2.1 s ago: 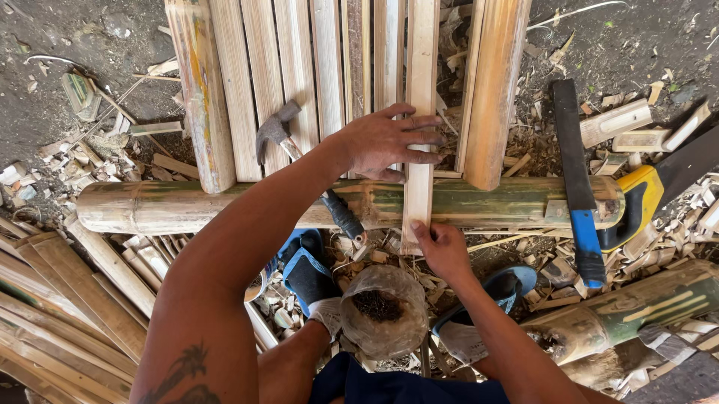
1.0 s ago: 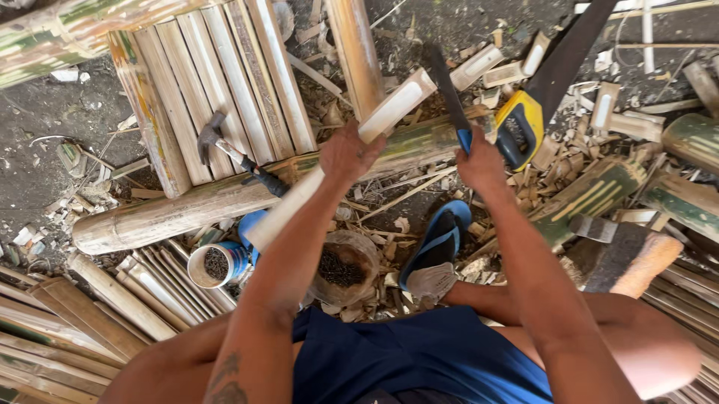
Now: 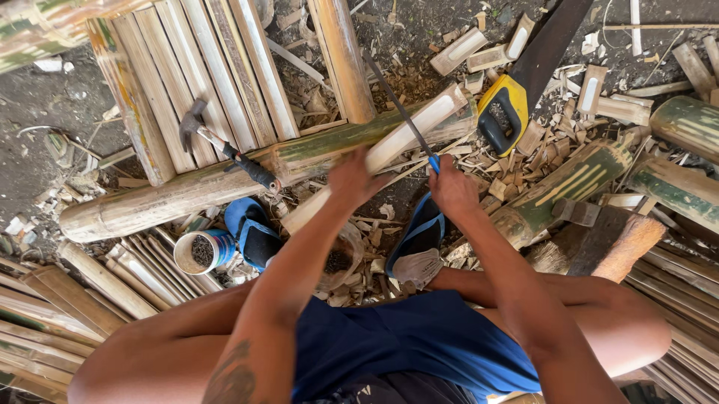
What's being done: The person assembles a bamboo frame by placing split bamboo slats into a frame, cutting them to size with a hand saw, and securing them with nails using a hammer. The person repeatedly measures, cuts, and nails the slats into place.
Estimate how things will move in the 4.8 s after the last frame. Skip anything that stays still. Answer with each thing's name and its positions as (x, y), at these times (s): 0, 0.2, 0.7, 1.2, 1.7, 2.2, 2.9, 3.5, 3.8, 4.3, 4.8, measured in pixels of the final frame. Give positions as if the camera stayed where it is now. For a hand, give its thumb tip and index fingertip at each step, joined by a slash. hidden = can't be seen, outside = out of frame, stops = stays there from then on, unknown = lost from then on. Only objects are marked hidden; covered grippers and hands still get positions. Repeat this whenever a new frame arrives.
pale bamboo slat: (374, 159) (379, 157) (449, 101) (453, 97) (430, 159) (427, 166) (419, 168) (297, 75) (314, 67) (289, 74) (285, 76)
blue-handled machete: (415, 132) (421, 121) (473, 77) (477, 98) (455, 133) (446, 112) stops
claw hammer: (224, 147) (224, 147) (224, 147) (224, 147) (224, 147) (224, 147) (224, 147) (224, 147) (261, 115) (191, 134) (191, 134)
left hand: (391, 174)/(367, 136) (351, 195)/(345, 173) (409, 189)/(405, 172) (413, 188)/(409, 170) (418, 207)/(418, 205) (422, 207)/(418, 197) (419, 196)/(415, 194) (282, 107)/(285, 64) (257, 121)/(274, 106) (187, 173)/(199, 147) (200, 272)/(204, 261)
right hand: (432, 171)/(444, 167) (436, 166)/(447, 163) (470, 135)/(482, 125) (476, 123)/(488, 118) (455, 146)/(473, 133) (455, 148)/(471, 131) (459, 144)/(473, 139) (354, 137)/(354, 118) (330, 125)/(333, 116) (308, 123)/(316, 124) (305, 126)/(311, 127)

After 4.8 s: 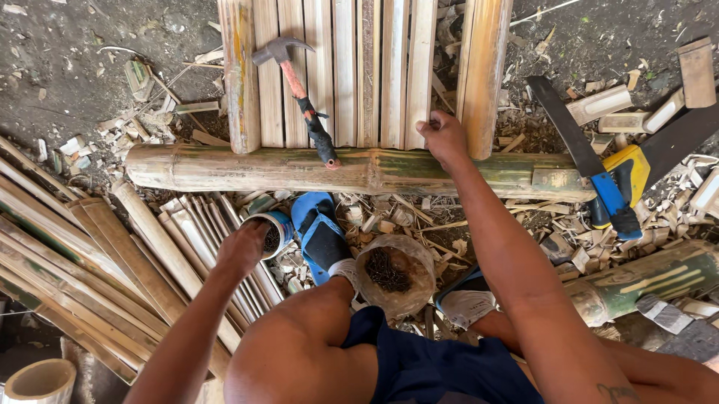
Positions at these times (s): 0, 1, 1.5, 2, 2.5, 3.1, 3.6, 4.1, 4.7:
claw hammer: (301, 99) (332, 100) (490, 179) (453, 179) (454, 174) (453, 182) (454, 177) (400, 168) (384, 168)
left hand: (262, 238)/(268, 227) (281, 196)/(281, 188) (429, 138)/(430, 136) (419, 145)/(425, 136) (415, 146)/(421, 143) (391, 133)/(428, 119) (397, 136)/(428, 115) (312, 151)/(317, 147) (283, 234)/(285, 233)
right hand: (418, 125)/(422, 128) (352, 152)/(361, 142) (480, 206)/(487, 202) (453, 211)/(463, 190) (456, 203)/(467, 196) (445, 206)/(454, 200) (448, 203)/(459, 186) (408, 198)/(417, 189) (387, 195)/(397, 185)

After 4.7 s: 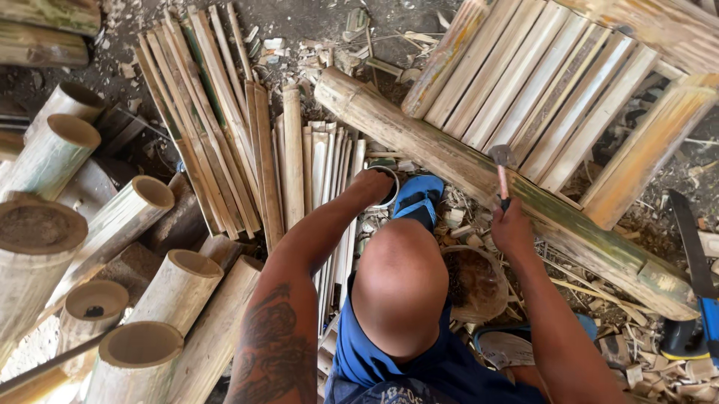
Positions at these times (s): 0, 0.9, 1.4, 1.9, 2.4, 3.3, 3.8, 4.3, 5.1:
claw hammer: (503, 185) (586, 172) (706, 117) (707, 108) (684, 116) (686, 91) (503, 139) (492, 165) (492, 165)
long bamboo slat with bluish-white inside: (293, 157) (293, 157) (293, 157) (293, 157) (293, 157) (293, 157) (293, 157) (282, 213) (359, 129)
left hand: (382, 189)/(382, 190) (587, 80)/(585, 77) (676, 49)/(675, 39) (643, 137)/(651, 72) (630, 137)/(640, 82) (608, 121)/(616, 74) (363, 132)/(359, 132) (314, 245)/(312, 227) (352, 256)/(345, 229)
right hand: (495, 208)/(508, 205) (595, 187)/(594, 193) (717, 127)/(711, 130) outside (713, 96)/outside (680, 107)/(674, 108) (508, 171)/(519, 154) (408, 226)/(405, 215) (405, 241)/(402, 231)

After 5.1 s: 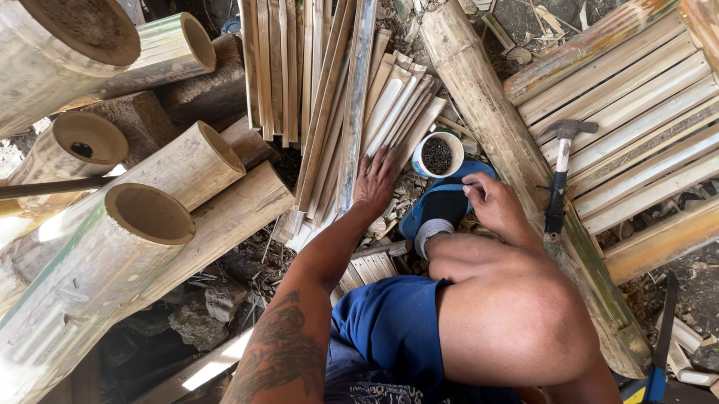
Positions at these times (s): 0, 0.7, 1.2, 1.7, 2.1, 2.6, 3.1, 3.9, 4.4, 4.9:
tan bamboo slat: hidden (415, 101) (707, 185) (681, 229) (675, 232) (675, 230) (677, 228) (689, 219) (641, 271) (622, 309)
blue-handled machete: (664, 342) (664, 342) (664, 342) (664, 342) (664, 342) (664, 342) (664, 342) (664, 342) (705, 379) (660, 333)
left hand: (393, 183)/(399, 155) (417, 92)/(422, 81) (695, 191)/(708, 207) (659, 227)/(664, 250) (648, 220)/(680, 252) (640, 237)/(677, 253) (639, 238)/(677, 253) (636, 250)/(671, 252) (687, 314)/(673, 279) (659, 350)/(654, 315)
right hand: (466, 189)/(467, 179) (518, 190)/(521, 178) (629, 289)/(639, 278) (594, 273)/(577, 269) (596, 266)/(582, 261) (584, 267)/(575, 265) (584, 267)/(574, 265) (596, 289)/(587, 285) (674, 389)/(684, 399) (633, 370)/(666, 377)

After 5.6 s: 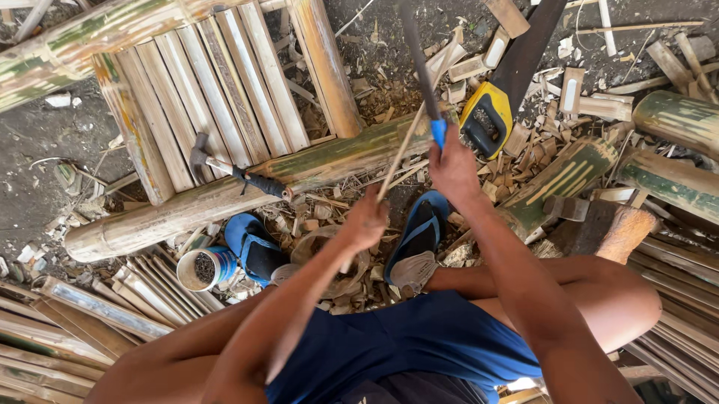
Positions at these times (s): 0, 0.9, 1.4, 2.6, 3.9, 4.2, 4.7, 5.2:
tan bamboo slat: (393, 171) (406, 173) (385, 183) (292, 81) (294, 95) stops
blue-handled machete: (428, 95) (429, 131) (412, 118) (430, 120) stops
claw hammer: (236, 172) (236, 172) (236, 172) (236, 172) (236, 172) (232, 182) (216, 246) (263, 206)
left hand: (386, 205)/(383, 195) (403, 211)/(401, 195) (399, 188)/(399, 178) (314, 125)/(307, 80) (275, 126)/(269, 92) (189, 219)/(189, 215) (217, 287)/(221, 282) (171, 224)/(174, 223)
right hand: (434, 150)/(443, 138) (432, 148)/(445, 136) (432, 152)/(440, 146) (316, 135)/(324, 132) (298, 150)/(307, 136) (261, 200)/(265, 187) (253, 249)/(256, 241) (296, 225)/(301, 220)

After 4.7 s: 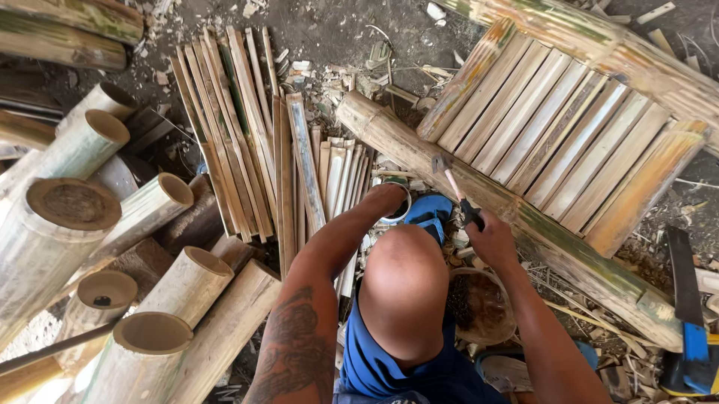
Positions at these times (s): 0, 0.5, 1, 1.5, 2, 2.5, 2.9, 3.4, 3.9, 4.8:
claw hammer: (458, 193) (536, 218) (639, 292) (627, 274) (614, 267) (630, 298) (563, 235) (494, 198) (563, 201) outside
left hand: (393, 202)/(396, 202) (457, 147)/(457, 149) (597, 220)/(605, 220) (591, 232)/(598, 230) (586, 214)/(615, 215) (574, 209)/(625, 205) (519, 189)/(514, 187) (400, 198)/(395, 199) (499, 180)/(496, 174) (699, 112)/(700, 102)
right hand: (472, 225)/(474, 221) (528, 254)/(530, 254) (608, 314)/(608, 320) (596, 292)/(603, 294) (590, 290)/(591, 294) (593, 291)/(600, 290) (546, 260)/(555, 260) (489, 224)/(496, 225) (546, 226)/(548, 231) (715, 171)/(716, 175)

